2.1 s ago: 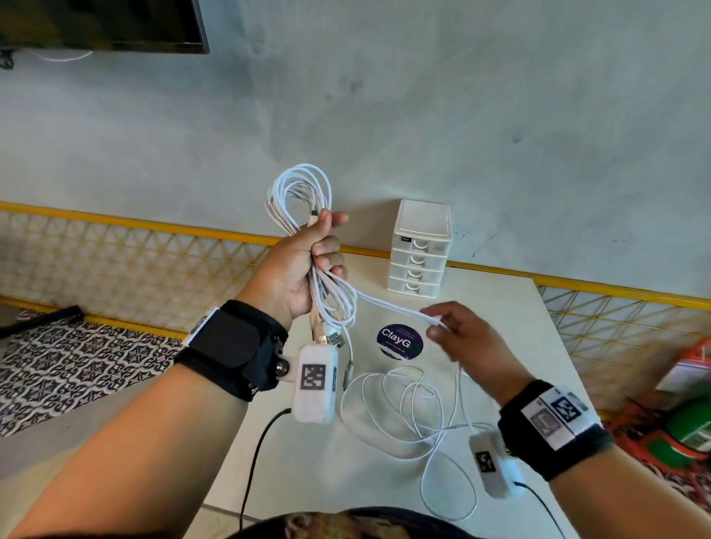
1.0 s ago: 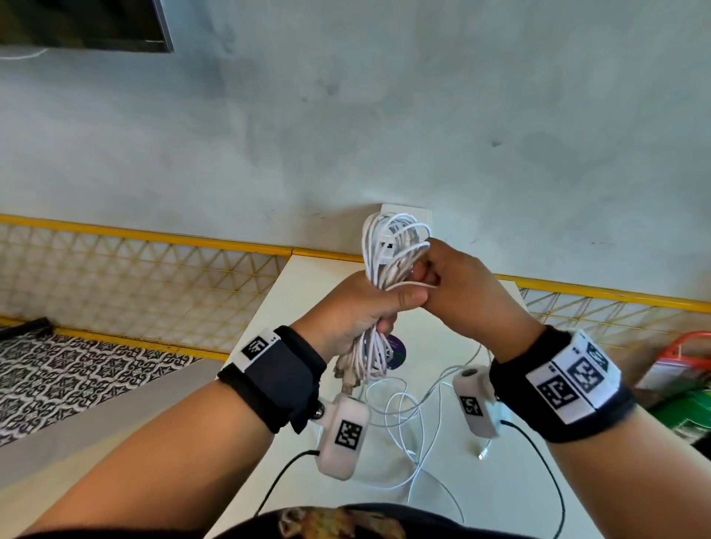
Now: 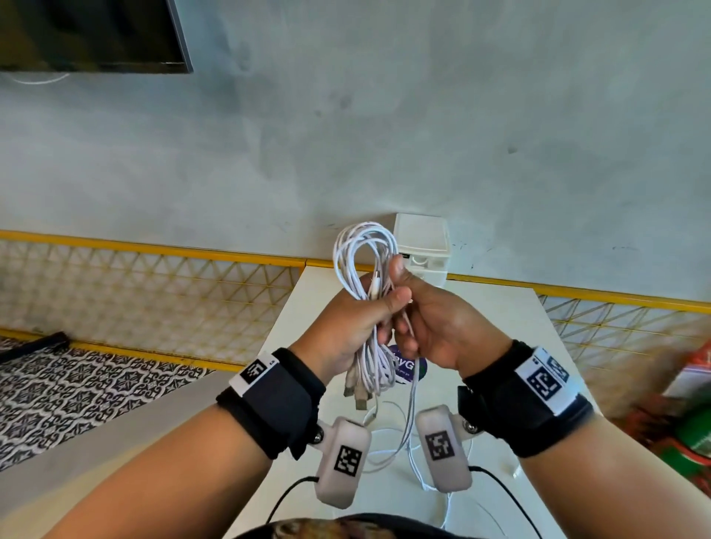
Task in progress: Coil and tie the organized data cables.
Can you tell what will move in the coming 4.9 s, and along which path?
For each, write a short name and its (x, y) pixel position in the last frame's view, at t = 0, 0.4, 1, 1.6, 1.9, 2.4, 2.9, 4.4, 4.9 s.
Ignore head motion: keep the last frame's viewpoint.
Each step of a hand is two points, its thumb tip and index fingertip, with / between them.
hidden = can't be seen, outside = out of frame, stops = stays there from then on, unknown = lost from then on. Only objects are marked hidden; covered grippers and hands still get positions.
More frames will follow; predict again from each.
bundle of white data cables: (371, 302) (315, 265) (308, 269) (362, 286) (279, 239) (282, 239) (317, 251) (340, 288) (339, 284)
left hand: (410, 286)/(401, 314) (328, 232)/(337, 251) (326, 234)/(329, 258) (386, 284)/(372, 299) (307, 226)/(299, 236) (306, 222)/(305, 238) (352, 239)/(357, 260) (383, 292)/(375, 284) (369, 265)/(373, 288)
right hand: (395, 256)/(378, 311) (410, 335)/(422, 331) (440, 349)/(440, 345) (433, 333)/(430, 330) (500, 385)/(512, 381) (506, 314)/(502, 316) (371, 311)/(380, 257) (382, 248)/(368, 233) (362, 242)/(353, 285)

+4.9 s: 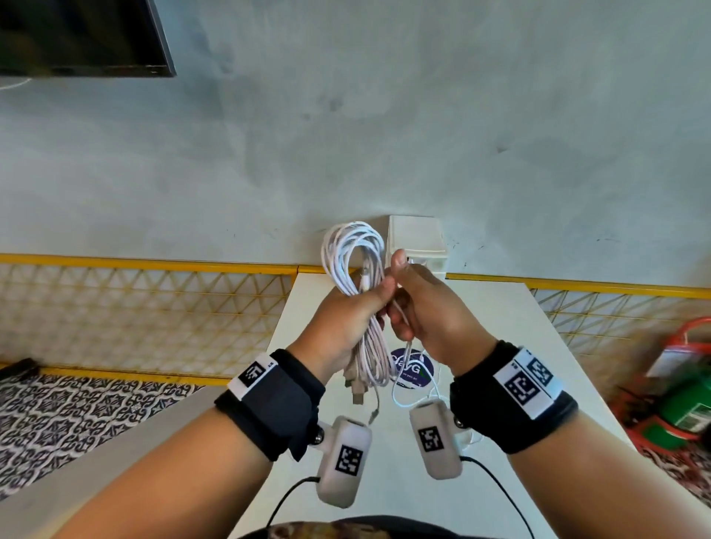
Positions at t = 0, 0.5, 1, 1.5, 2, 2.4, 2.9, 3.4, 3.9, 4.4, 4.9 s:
bundle of white data cables: (366, 298) (204, 231) (315, 261) (284, 267) (385, 313) (351, 299) (381, 312) (275, 262) (198, 222) (327, 256) (277, 250)
left hand: (396, 276)/(403, 300) (206, 189)/(217, 208) (320, 218)/(332, 237) (294, 229)/(298, 246) (435, 304)/(426, 315) (382, 285)/(380, 282) (418, 288)/(427, 272) (280, 225)/(289, 240) (198, 177)/(211, 194) (334, 215)/(341, 230) (277, 206)/(286, 220)
right hand: (389, 253)/(378, 298) (536, 394)/(551, 399) (387, 376)/(384, 296) (404, 387)/(366, 380) (415, 298)/(432, 291) (463, 315)/(443, 302) (399, 271)/(402, 285) (438, 352)/(448, 350) (550, 395)/(556, 389) (380, 383)/(362, 328) (418, 347)/(396, 347)

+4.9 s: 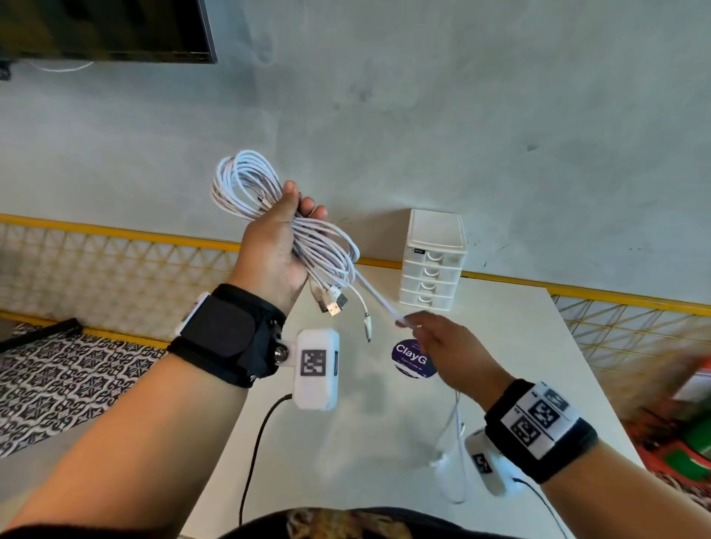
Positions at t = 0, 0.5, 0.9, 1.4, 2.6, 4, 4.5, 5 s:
bundle of white data cables: (291, 224) (377, 278) (351, 272) (393, 308) (315, 245) (386, 301) (406, 304) (456, 278)
left hand: (293, 183)/(299, 196) (403, 239)/(408, 274) (386, 269)/(376, 268) (432, 311)/(425, 315) (324, 207)/(327, 210) (406, 278)/(417, 264) (432, 286)/(419, 264) (458, 335)/(423, 294)
right hand: (418, 329)/(396, 327) (394, 270)/(433, 255) (438, 291)/(420, 290) (424, 228)/(421, 232) (433, 349)/(415, 356) (375, 345)/(416, 252) (399, 328)/(399, 297) (430, 292)/(436, 275)

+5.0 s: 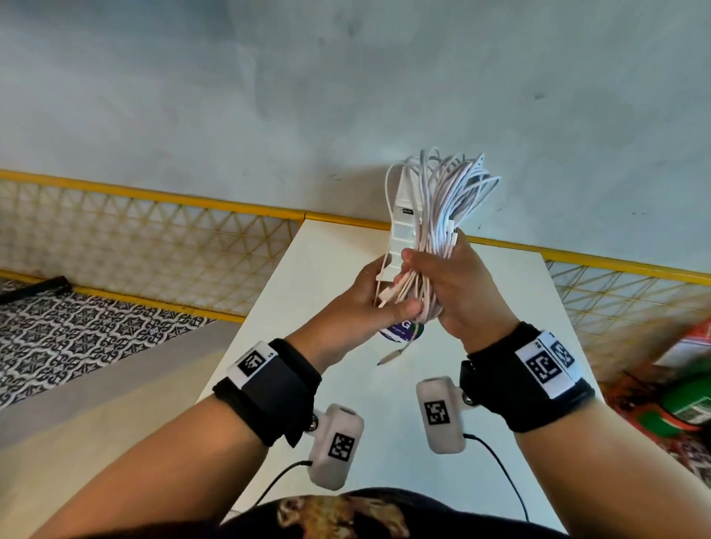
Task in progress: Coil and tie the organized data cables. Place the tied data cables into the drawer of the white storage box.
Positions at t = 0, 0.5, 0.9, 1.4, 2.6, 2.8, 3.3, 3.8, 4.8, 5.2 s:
bundle of white data cables: (433, 239) (437, 255) (428, 242) (430, 247) (443, 209) (442, 211) (443, 209) (428, 249) (421, 254) (421, 246)
translucent white plastic drawer: (404, 233) (404, 233) (404, 233) (404, 233) (419, 234) (420, 245) (419, 261) (409, 259) (412, 250) (412, 250)
left hand: (429, 302)/(398, 256) (388, 252)/(390, 251) (403, 239)/(394, 225) (418, 242)/(422, 236) (418, 250)/(420, 233) (419, 271)/(418, 262) (397, 327)/(410, 301) (405, 295)/(419, 283) (401, 250)/(410, 236) (412, 244)/(422, 224)
right hand: (403, 254)/(412, 235) (418, 264)/(430, 261) (411, 252)/(419, 248) (417, 260)/(418, 257) (452, 216)/(446, 194) (450, 218)/(446, 198) (451, 218)/(447, 196) (426, 259)/(428, 254) (404, 242)/(419, 250) (427, 259)/(428, 248)

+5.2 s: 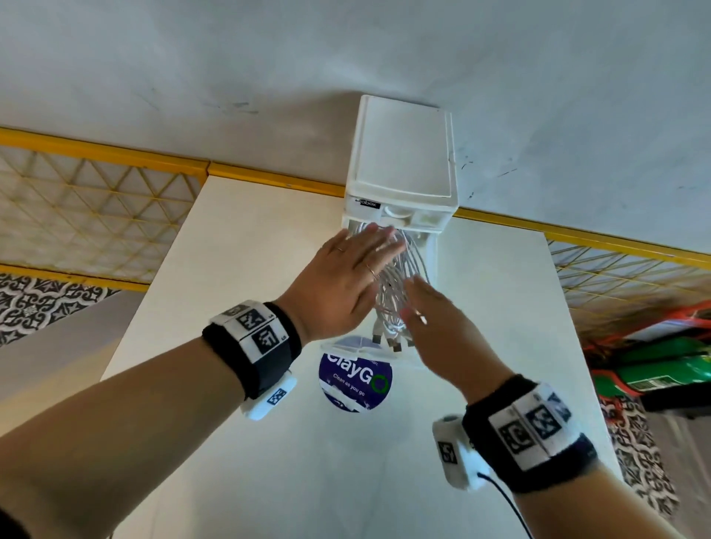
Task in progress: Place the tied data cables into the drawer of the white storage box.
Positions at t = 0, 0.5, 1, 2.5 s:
translucent white plastic drawer: (383, 300) (383, 300) (383, 306) (394, 229)
left hand: (379, 281)/(398, 240) (386, 362)/(402, 285) (366, 375)/(395, 296) (364, 225)/(379, 170)
right hand: (404, 305)/(406, 274) (422, 347)/(416, 348) (385, 386)/(395, 316) (429, 235)/(444, 177)

